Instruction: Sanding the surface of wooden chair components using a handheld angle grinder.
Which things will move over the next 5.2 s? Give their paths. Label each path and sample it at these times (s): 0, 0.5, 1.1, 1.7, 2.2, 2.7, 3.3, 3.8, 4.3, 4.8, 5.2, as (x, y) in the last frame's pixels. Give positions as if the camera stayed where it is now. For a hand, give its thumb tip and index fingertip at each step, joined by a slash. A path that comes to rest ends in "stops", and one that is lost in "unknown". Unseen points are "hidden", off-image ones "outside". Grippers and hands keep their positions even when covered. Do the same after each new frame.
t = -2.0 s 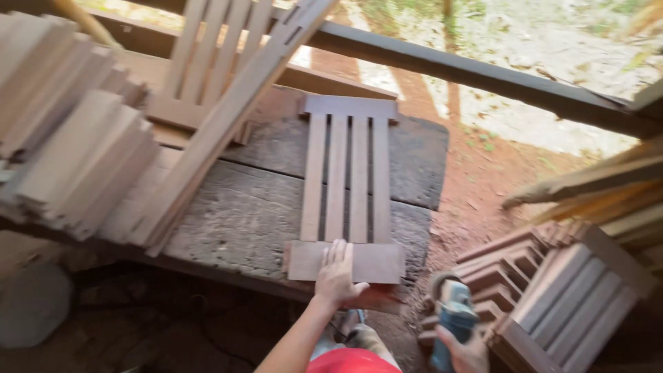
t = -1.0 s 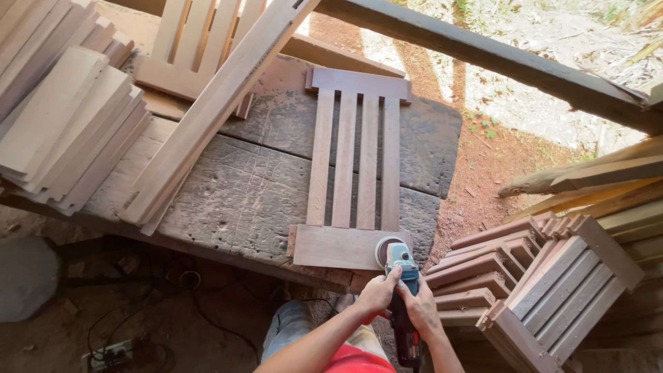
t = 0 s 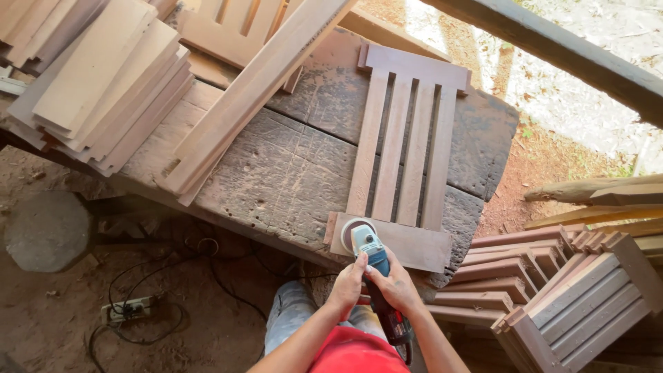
blue angle grinder: (377, 265) (376, 254) (415, 263) (458, 286) (456, 290) (426, 278) (374, 264) (418, 272) (454, 290) (437, 298) (405, 285)
left hand: (361, 256)/(374, 269) (359, 242)/(373, 254) (403, 251)/(412, 267) (449, 268)/(448, 292) (452, 276)/(447, 295) (420, 265)/(417, 286) (362, 257)/(370, 270) (410, 262)/(409, 283) (453, 281)/(443, 300) (434, 288)/(427, 309) (394, 278)/(397, 297)
right hand: (370, 270)/(376, 249) (367, 257)/(374, 237) (407, 267)/(413, 248) (451, 286)/(453, 272) (451, 290)/(448, 280) (420, 279)/(425, 266) (365, 269)/(375, 246) (409, 277)/(417, 257) (447, 291)/(449, 282) (434, 300)/(433, 289) (398, 292)/(403, 272)

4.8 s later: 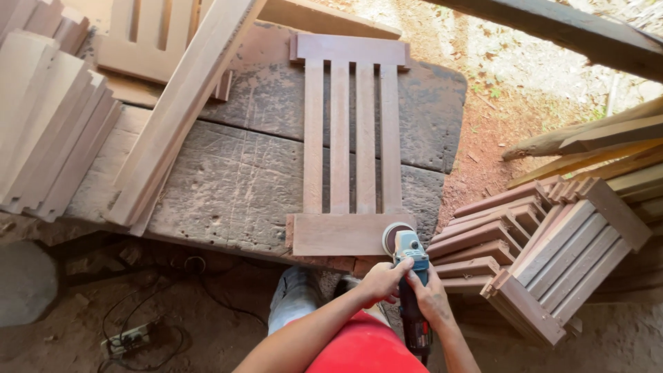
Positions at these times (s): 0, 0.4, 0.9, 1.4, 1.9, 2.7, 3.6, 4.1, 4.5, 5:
blue angle grinder: (413, 269) (379, 264) (335, 248) (345, 238) (381, 250) (345, 247) (394, 257) (362, 247) (335, 253) (342, 254)
left hand: (408, 261)/(406, 282) (367, 259)/(374, 276) (323, 242)/(334, 256) (334, 230)/(342, 248) (372, 241)/(373, 263) (333, 241)/(341, 258) (389, 250)/(386, 271) (353, 242)/(358, 261) (320, 254)/(331, 266) (325, 253)/(337, 269)
right hand: (410, 272)/(410, 261) (374, 271)/(377, 251) (320, 254)/(328, 229) (327, 242)/(338, 218) (371, 252)/(378, 238) (328, 250)/(342, 226) (382, 254)/(396, 239) (344, 248)/(360, 226) (323, 259)/(337, 232) (333, 261)/(343, 236)

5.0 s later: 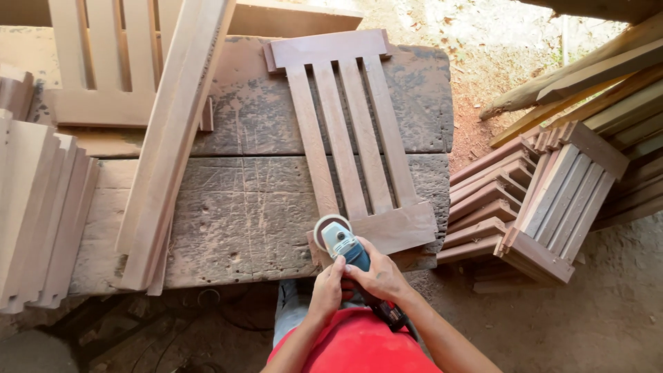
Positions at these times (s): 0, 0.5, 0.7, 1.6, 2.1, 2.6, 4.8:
blue angle grinder: (355, 258) (396, 245) (419, 243) (372, 245) (421, 236) (456, 238) (493, 271)
slatted wooden chair panel: (351, 143) (351, 143) (351, 143) (351, 143) (351, 143) (351, 143) (365, 157)
left hand: (338, 261)/(353, 273) (378, 242)/(387, 259) (408, 238)/(408, 255) (352, 248)/(367, 258) (403, 232)/(413, 250) (443, 233)/(441, 252) (392, 212)/(373, 190)
right hand: (349, 270)/(353, 240) (391, 252)/(396, 225) (411, 247)/(417, 223) (369, 255)/(374, 225) (415, 243)/(418, 220) (447, 241)/(451, 223) (478, 277)/(483, 268)

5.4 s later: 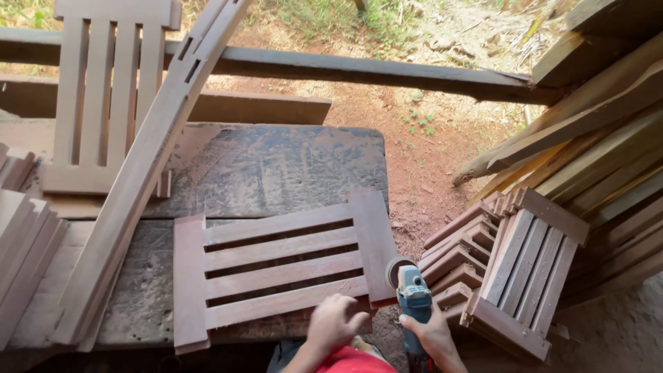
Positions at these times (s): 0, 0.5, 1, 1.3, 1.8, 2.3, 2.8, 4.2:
blue angle grinder: (415, 306) (407, 307) (389, 308) (372, 310) (333, 314) (289, 314) (254, 322) (343, 315)
left hand: (365, 318)/(353, 305) (401, 298)/(405, 313) (379, 299)/(385, 318) (360, 303)/(367, 321) (319, 310)/(332, 324) (272, 315)/(290, 326) (244, 319)/(261, 333) (335, 308)/(342, 327)
right hand: (404, 320)/(411, 303) (397, 320)/(402, 296) (382, 316)/(387, 296) (365, 320)/(369, 299) (326, 325)/(331, 302) (284, 328)/(291, 302) (236, 338)/(253, 302) (325, 324)/(339, 294)

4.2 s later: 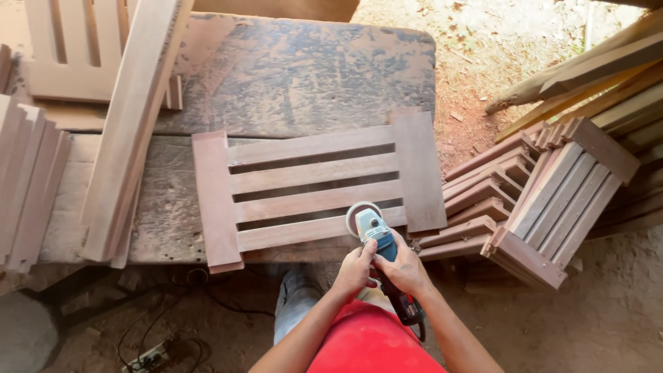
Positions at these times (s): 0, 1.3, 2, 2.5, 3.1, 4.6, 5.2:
blue angle grinder: (384, 247) (450, 245) (413, 240) (382, 241) (346, 243) (353, 253) (402, 248)
left hand: (376, 239)/(379, 258) (448, 236)/(442, 257) (408, 234)/(406, 255) (376, 235)/(377, 257) (337, 238)/(346, 255) (343, 251)/(350, 266) (392, 242)/(396, 260)
right hand: (369, 254)/(382, 225) (436, 249)/(444, 230) (400, 245)/(412, 222) (368, 250)/(380, 223) (331, 252)/(345, 224) (335, 266)/(348, 234) (389, 255)/(400, 227)

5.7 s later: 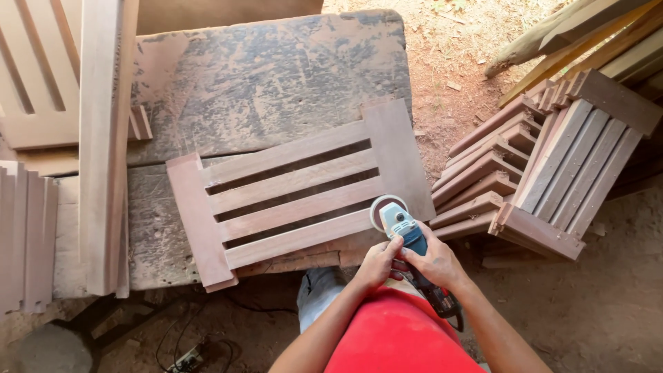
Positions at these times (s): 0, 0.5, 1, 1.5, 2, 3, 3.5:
blue angle grinder: (412, 240) (449, 234) (400, 244) (359, 255) (332, 259) (283, 284) (357, 268)
left hand: (401, 236)/(405, 254) (437, 230)/(435, 249) (390, 239)/(396, 259) (347, 249)/(358, 266) (322, 256)/(336, 271) (267, 288)/(292, 294) (347, 264)/(358, 278)
right hand: (397, 251)/(408, 220) (429, 241)/(441, 219) (384, 254)/(398, 225) (340, 264)/(355, 232) (312, 272)/(326, 239) (269, 302)/(281, 264) (336, 283)/(351, 249)

